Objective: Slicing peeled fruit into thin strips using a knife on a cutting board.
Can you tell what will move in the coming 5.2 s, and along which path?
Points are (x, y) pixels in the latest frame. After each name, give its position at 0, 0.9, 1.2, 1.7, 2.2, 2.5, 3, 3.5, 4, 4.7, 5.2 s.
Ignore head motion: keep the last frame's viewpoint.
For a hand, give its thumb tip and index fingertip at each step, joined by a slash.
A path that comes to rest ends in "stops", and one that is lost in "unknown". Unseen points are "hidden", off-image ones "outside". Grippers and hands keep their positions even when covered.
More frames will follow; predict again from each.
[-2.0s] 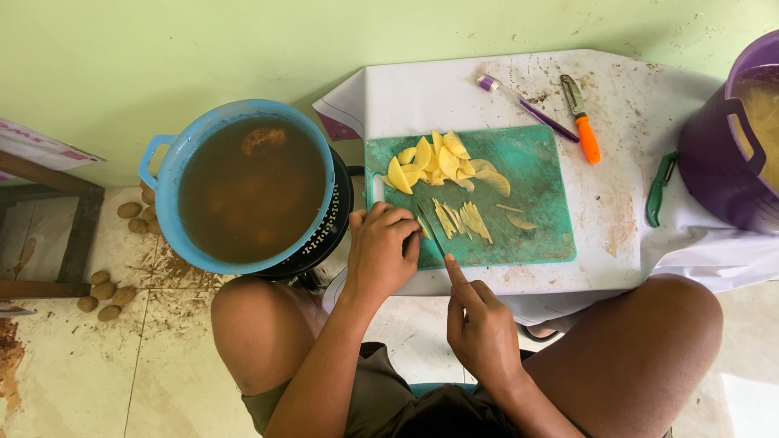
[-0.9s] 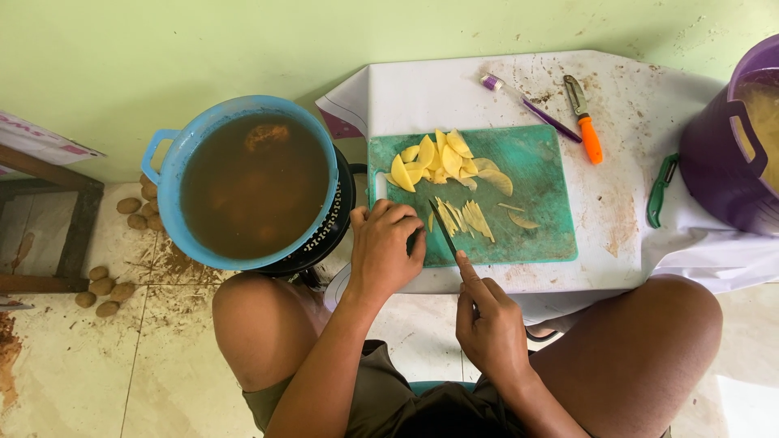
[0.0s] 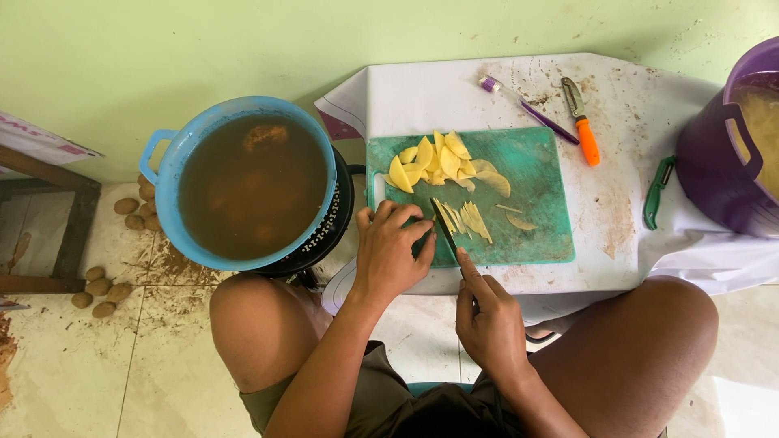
black-handled knife: (456, 253) (473, 255) (485, 252) (485, 252) (466, 262) (474, 260) (477, 257) (444, 265) (437, 264) (432, 258) (434, 257)
yellow half-moon slice: (399, 175) (399, 175) (403, 175) (403, 184) (421, 247) stops
yellow half-moon slice: hidden hidden hidden hidden (422, 222) (422, 210) (429, 198) stops
bunch of thin yellow strips: (460, 220) (469, 218) stops
left hand: (431, 234)/(430, 225) (404, 217)/(406, 200) (398, 184)/(397, 154) (402, 191)/(405, 167) (419, 225)/(421, 202) (421, 215)/(420, 193) (429, 200)/(425, 167) (408, 247)/(410, 244) stops
right hand: (468, 290)/(460, 251) (487, 291)/(479, 254) (494, 287)/(493, 250) (490, 286)/(491, 249) (475, 297)/(470, 260) (482, 294)/(479, 256) (483, 292)/(485, 254) (457, 303)/(446, 263) (449, 308)/(438, 263) (444, 300)/(435, 256) (447, 301)/(436, 255)

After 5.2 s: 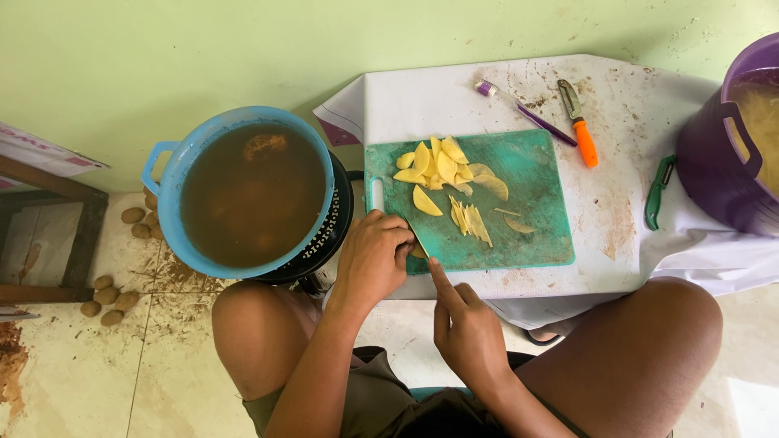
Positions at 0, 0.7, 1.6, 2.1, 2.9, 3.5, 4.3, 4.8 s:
black-handled knife: (432, 262) (429, 254) (434, 266) (431, 261) (440, 267) (429, 261) (448, 268) (433, 269)
right hand: (446, 305)/(434, 260) (442, 294)/(430, 253) (450, 309)/(436, 266) (445, 302)/(433, 258) (456, 310)/(445, 269) (444, 305)/(431, 261) (463, 313)/(452, 272) (450, 313)/(437, 268)

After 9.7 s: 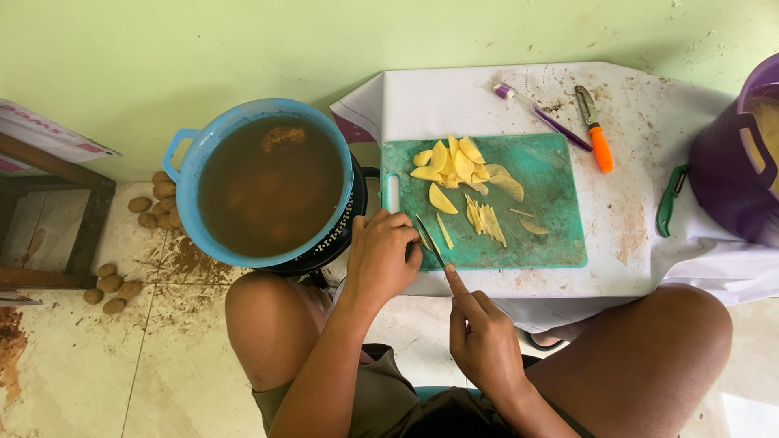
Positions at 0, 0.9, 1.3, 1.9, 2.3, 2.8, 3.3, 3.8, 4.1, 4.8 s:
black-handled knife: (447, 266) (450, 275) (477, 263) (489, 266) (487, 269) (453, 285) (488, 273) (501, 270) (477, 274) (473, 283)
yellow half-moon slice: (441, 201) (441, 201) (441, 201) (441, 201) (441, 201) (441, 201) (442, 204) (434, 229) stops
left hand: (412, 245)/(414, 245) (417, 243)/(417, 240) (436, 239)/(437, 233) (484, 268)/(464, 236) (484, 264)/(477, 237) (422, 214)/(429, 192) (427, 213)/(440, 195) (414, 234)/(437, 225) (411, 238)/(439, 229) (419, 241)/(427, 233)
right hand: (460, 310)/(447, 268) (468, 317)/(455, 277) (494, 296)/(484, 269) (499, 294)/(491, 272) (494, 296)/(486, 273) (464, 314)/(463, 278) (505, 306)/(499, 269) (514, 299)/(511, 265) (491, 304)/(485, 270) (489, 319)/(484, 282)

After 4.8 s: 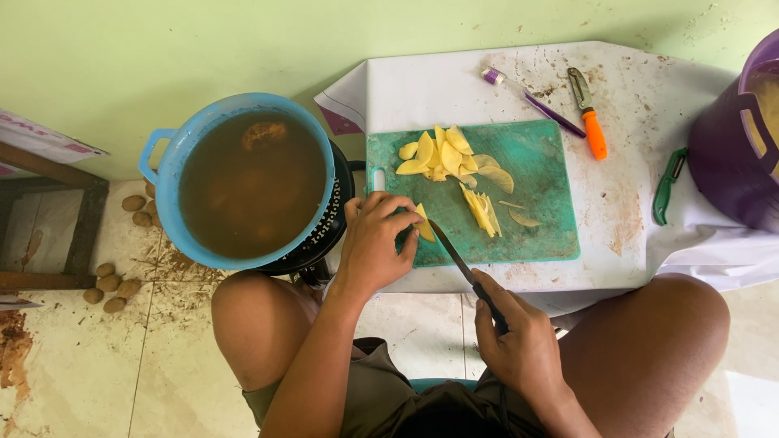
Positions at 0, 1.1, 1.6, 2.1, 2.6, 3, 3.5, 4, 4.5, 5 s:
black-handled knife: (469, 275) (439, 257) (438, 256) (436, 248) (438, 243) (447, 258) (469, 250) (442, 256) stops
right hand: (486, 312)/(480, 274) (451, 305)/(442, 259) (452, 305)/(443, 258) (447, 293)/(439, 249) (450, 289)/(440, 244) (461, 310)/(451, 262) (482, 299)/(474, 254) (457, 306)/(446, 259) (454, 303)/(443, 257) (458, 309)/(447, 263)

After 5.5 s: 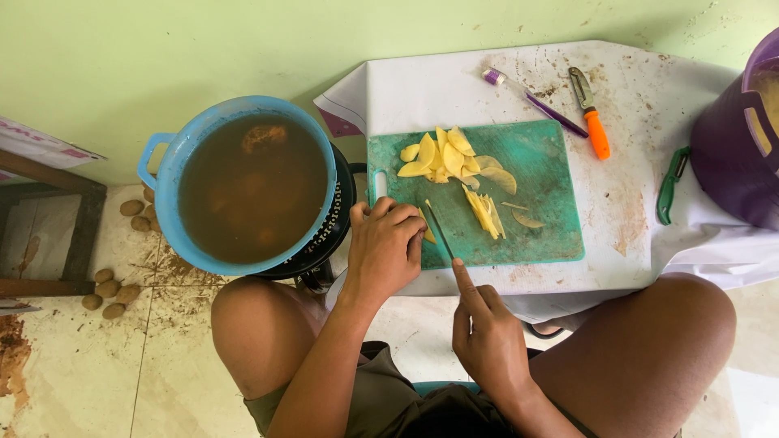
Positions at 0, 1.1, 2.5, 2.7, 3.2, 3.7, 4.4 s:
black-handled knife: (454, 259) (450, 262) (438, 249) (444, 254) (447, 256) (440, 257) (454, 251)
right hand: (468, 310)/(458, 262) (465, 310)/(453, 263) (452, 296)/(441, 251) (458, 303)/(448, 258) (460, 306)/(451, 259) (456, 305)/(445, 259) (469, 300)/(459, 253)

